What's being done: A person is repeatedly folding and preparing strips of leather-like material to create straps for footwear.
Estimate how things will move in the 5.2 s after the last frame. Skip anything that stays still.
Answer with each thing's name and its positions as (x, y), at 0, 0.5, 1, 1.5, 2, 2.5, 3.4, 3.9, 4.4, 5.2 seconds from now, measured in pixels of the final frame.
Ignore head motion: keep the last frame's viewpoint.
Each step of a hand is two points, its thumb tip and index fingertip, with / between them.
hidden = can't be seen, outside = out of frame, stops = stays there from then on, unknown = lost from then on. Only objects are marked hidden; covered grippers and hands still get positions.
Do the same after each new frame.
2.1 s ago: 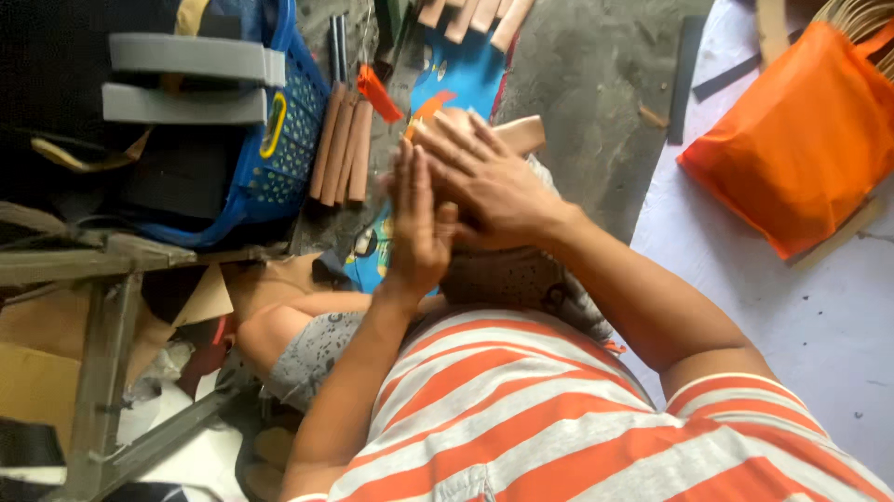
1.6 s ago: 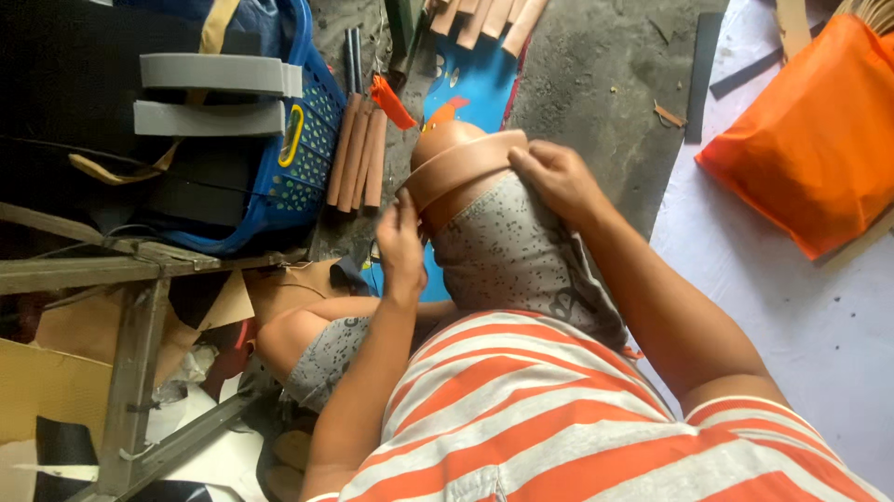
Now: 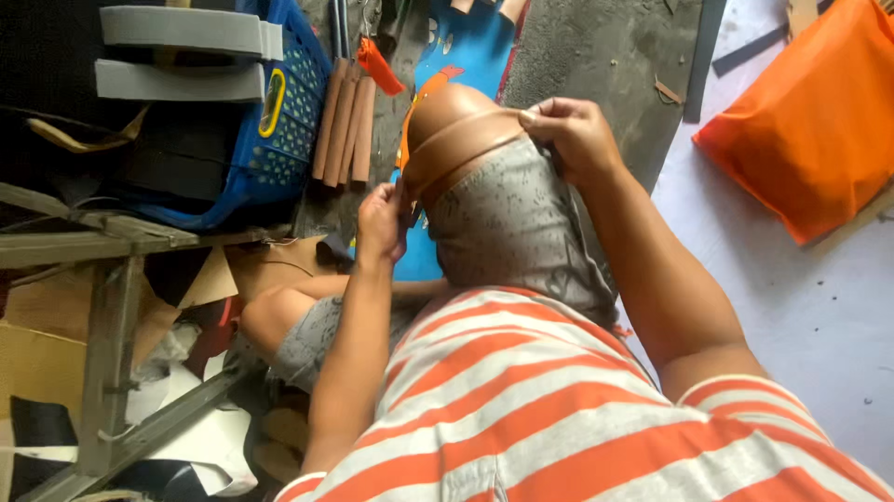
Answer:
flattened tan leather strip: (464, 141) (455, 127) (456, 133) (420, 122) (294, 188) (315, 166) (306, 135) (332, 159) (355, 167) (256, 165)
left hand: (401, 178)/(403, 194) (369, 147)/(361, 151) (357, 162)/(366, 178) (291, 228)/(299, 135) (274, 177)/(274, 179) (294, 153)/(295, 129) (315, 131)/(342, 141) (335, 176)/(337, 188) (357, 180)/(354, 183) (251, 139)/(241, 140)
right hand: (520, 121)/(525, 120) (534, 91)/(531, 91) (563, 77)/(551, 99) (524, 83)/(539, 114) (321, 198)/(316, 194) (330, 189)/(344, 179) (336, 174)/(341, 186) (320, 160)/(323, 131) (327, 135)/(328, 136) (334, 192)/(334, 197)

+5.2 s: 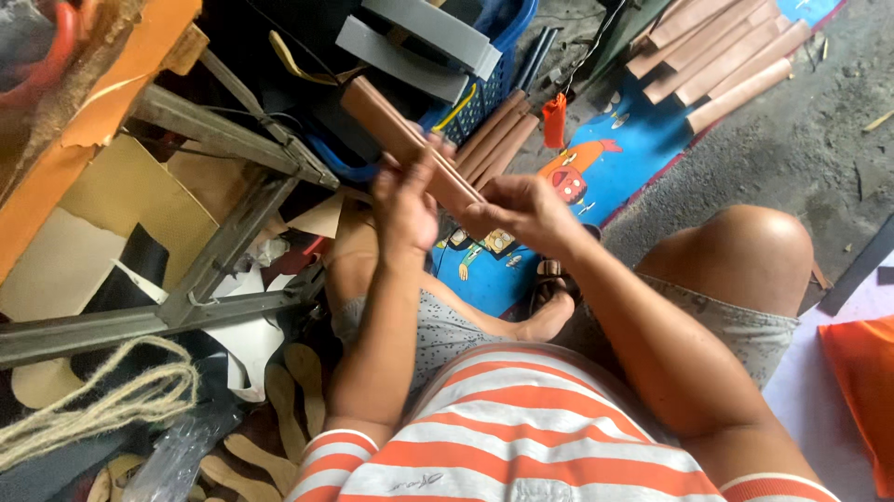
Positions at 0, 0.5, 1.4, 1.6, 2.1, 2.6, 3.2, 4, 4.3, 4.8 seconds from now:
flattened tan leather strip: (423, 160) (414, 181) (463, 186) (464, 192) (475, 212) (588, 75) hidden hidden hidden hidden
tan leather tube: (493, 137) (493, 137) (493, 137) (493, 137) (493, 137) (493, 137) (493, 137) (500, 136) (494, 162) (600, 132)
left hand: (434, 141)/(423, 136) (325, 93)/(354, 91) (461, 156)/(471, 136) (482, 172)/(488, 151) (494, 213)/(503, 194) (403, 190)/(419, 163) (456, 236)/(462, 239) (474, 169)/(459, 150) (478, 181)/(463, 190) (548, 162)/(536, 155)
right hand: (468, 212)/(466, 215) (461, 230)/(465, 243) (468, 206)/(467, 210) (469, 204)/(465, 205) (469, 227)/(463, 202) (588, 105)/(593, 106) (809, 12)/(832, 23) (662, 130)/(687, 113) (650, 133)/(670, 113) (573, 125)/(565, 133)

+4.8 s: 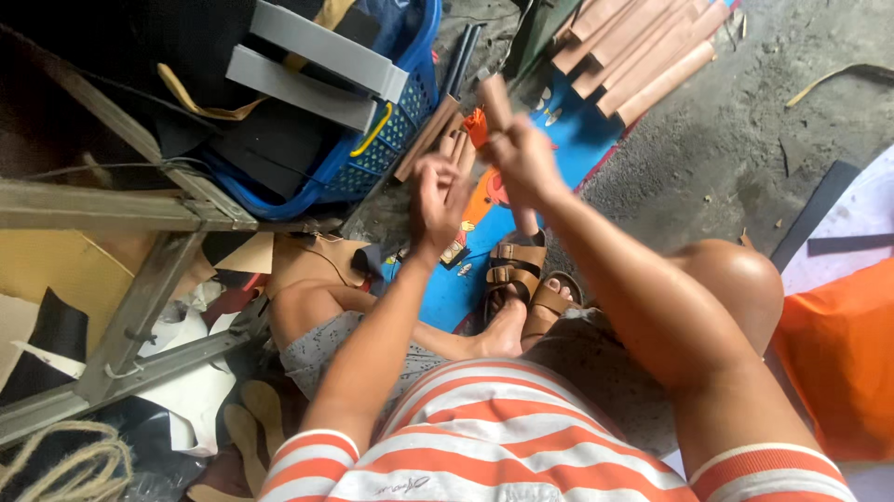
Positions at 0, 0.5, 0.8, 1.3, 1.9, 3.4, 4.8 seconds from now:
tan leather tube: (510, 153) (534, 166) (502, 186) (502, 151) (506, 169) (530, 44) (519, 29)
wire tool with orange cloth handle: (476, 127) (469, 127) (464, 136) (464, 137) (465, 127) hidden (474, 148)
left hand: (470, 180)/(458, 174) (484, 151)/(478, 136) (487, 137)/(476, 129) (458, 158)/(455, 89) (476, 131)/(481, 88) (533, 37)/(513, 69) (498, 143)/(492, 130)
right hand: (493, 138)/(488, 144) (500, 155)/(509, 144) (459, 165)/(469, 165) (470, 130)/(475, 133) (466, 145)/(470, 142) (540, 26)/(516, 67) (451, 276)/(452, 257)

